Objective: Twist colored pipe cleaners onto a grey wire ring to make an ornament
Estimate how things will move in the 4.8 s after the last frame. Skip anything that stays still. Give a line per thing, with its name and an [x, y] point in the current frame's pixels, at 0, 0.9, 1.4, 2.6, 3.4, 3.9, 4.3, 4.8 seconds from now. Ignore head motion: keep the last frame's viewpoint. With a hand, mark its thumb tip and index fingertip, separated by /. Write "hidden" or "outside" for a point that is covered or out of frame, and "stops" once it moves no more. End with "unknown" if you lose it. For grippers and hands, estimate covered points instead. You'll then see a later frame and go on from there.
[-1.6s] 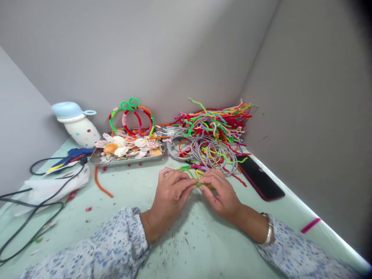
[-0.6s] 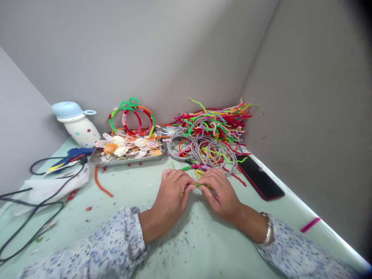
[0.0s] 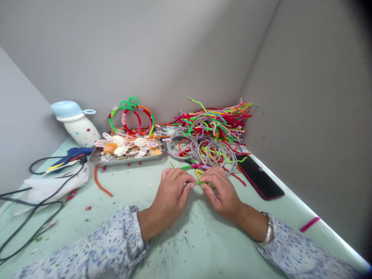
light green pipe cleaner: [198, 183] [198, 185] [198, 185] [191, 186] [201, 196] [194, 196] [190, 213] [181, 202]
left hand: [194, 183]/[196, 185] [194, 185]/[197, 190] [193, 185]/[198, 189] [186, 180]/[190, 171] [195, 199]/[204, 191] [192, 185]/[197, 184] [195, 186]/[196, 186] [195, 186]/[195, 187]
right hand: [203, 185]/[200, 184] [203, 187]/[198, 187] [203, 186]/[198, 186] [207, 181]/[204, 181] [211, 178]/[207, 176] [206, 185]/[202, 185] stops

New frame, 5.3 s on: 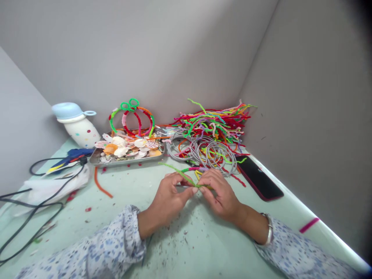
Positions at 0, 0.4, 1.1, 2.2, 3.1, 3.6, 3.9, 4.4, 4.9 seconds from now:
wire ring wrapped in multicolored pipe cleaners: [195, 173] [195, 172] [195, 173] [195, 164] [196, 163] [194, 165] stops
left hand: [196, 188]/[194, 186] [195, 187]/[194, 186] [196, 187]/[193, 189] [193, 184]/[196, 186] [194, 184]/[194, 192] [192, 186]/[191, 192] [190, 186]/[190, 193] [190, 187]/[187, 193] [190, 187]/[189, 185]
right hand: [202, 189]/[198, 188] [202, 188]/[198, 187] [202, 189]/[197, 187] [196, 187]/[197, 183] [196, 191]/[196, 188] [199, 186]/[197, 185] [199, 183]/[198, 187] [196, 186]/[196, 191] [199, 182]/[200, 186]

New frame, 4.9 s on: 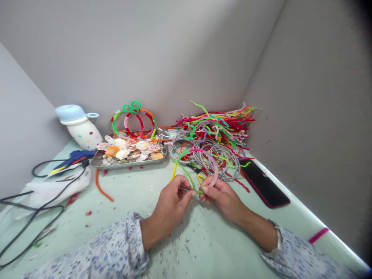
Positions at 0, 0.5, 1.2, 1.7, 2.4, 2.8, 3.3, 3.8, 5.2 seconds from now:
wire ring wrapped in multicolored pipe cleaners: [195, 167] [195, 165] [196, 165] [197, 165] [197, 165] [197, 165] [198, 165] [202, 160] [199, 164]
light green pipe cleaner: [190, 179] [196, 175] [196, 176] [192, 180] [199, 189] [199, 190] [198, 189] [190, 185] [198, 189]
left hand: [193, 192]/[191, 190] [191, 193]/[200, 192] [192, 190]/[199, 189] [193, 189]/[197, 190] [193, 189]/[197, 188] [192, 189]/[196, 189] [192, 188]/[195, 191] [192, 186]/[186, 169] [196, 187]/[196, 192]
right hand: [202, 187]/[203, 191] [205, 184]/[205, 187] [205, 185]/[205, 187] [204, 186]/[204, 189] [204, 186]/[204, 190] [203, 187]/[204, 192] [204, 186]/[204, 191] [210, 179]/[210, 182] [203, 186]/[202, 189]

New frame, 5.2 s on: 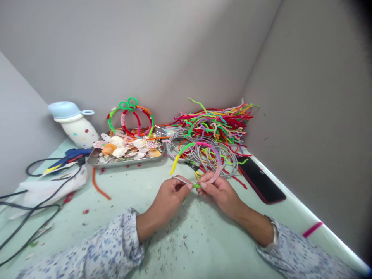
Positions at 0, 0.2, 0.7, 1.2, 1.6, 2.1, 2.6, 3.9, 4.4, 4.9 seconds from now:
light green pipe cleaner: [195, 186] [195, 186] [183, 203] [178, 206] [177, 207] [179, 199] [177, 197] [191, 178] [193, 174] [190, 176]
left hand: [194, 185]/[194, 190] [193, 186]/[192, 190] [192, 188]/[191, 191] [191, 189]/[187, 193] [189, 189]/[186, 195] [189, 191]/[186, 195] [188, 192]/[182, 197] [191, 189]/[192, 188] [193, 190]/[192, 192] [192, 189]/[189, 193]
right hand: [201, 183]/[200, 187] [200, 184]/[199, 188] [199, 186]/[199, 191] [199, 187]/[198, 192] [199, 187]/[198, 193] [198, 188]/[198, 193] [197, 189]/[197, 194] [202, 181]/[203, 184] [201, 184]/[201, 186] [200, 185]/[200, 190]

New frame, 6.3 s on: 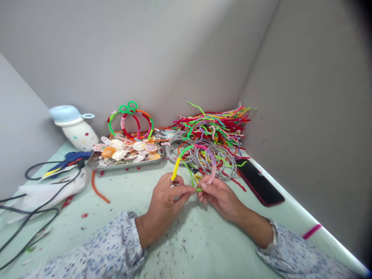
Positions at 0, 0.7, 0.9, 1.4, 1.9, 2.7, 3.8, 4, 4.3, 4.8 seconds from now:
light green pipe cleaner: [192, 177] [192, 186] [196, 188] [197, 189] [189, 183] [184, 204] [189, 210] stops
left hand: [190, 190]/[195, 191] [189, 188]/[193, 189] [190, 188]/[191, 189] [191, 188]/[193, 189] [188, 186]/[184, 176] [192, 188]/[193, 189] [194, 186]/[194, 190] [193, 187]/[192, 190] [191, 184]/[190, 192] [190, 185]/[186, 192]

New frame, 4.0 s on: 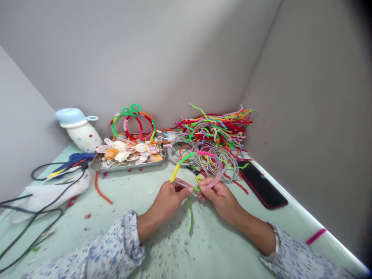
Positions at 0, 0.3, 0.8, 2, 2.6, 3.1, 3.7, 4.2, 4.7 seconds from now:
light green pipe cleaner: [191, 211] [192, 212] [191, 212] [196, 213] [197, 204] [200, 199] [207, 195] [209, 185] [198, 178]
left hand: [195, 188]/[195, 192] [193, 186]/[192, 194] [192, 187]/[189, 194] [189, 190]/[184, 198] [191, 191]/[186, 197] [191, 187]/[190, 196] [197, 193]/[192, 188] [196, 192]/[190, 191] [196, 191]/[189, 191]

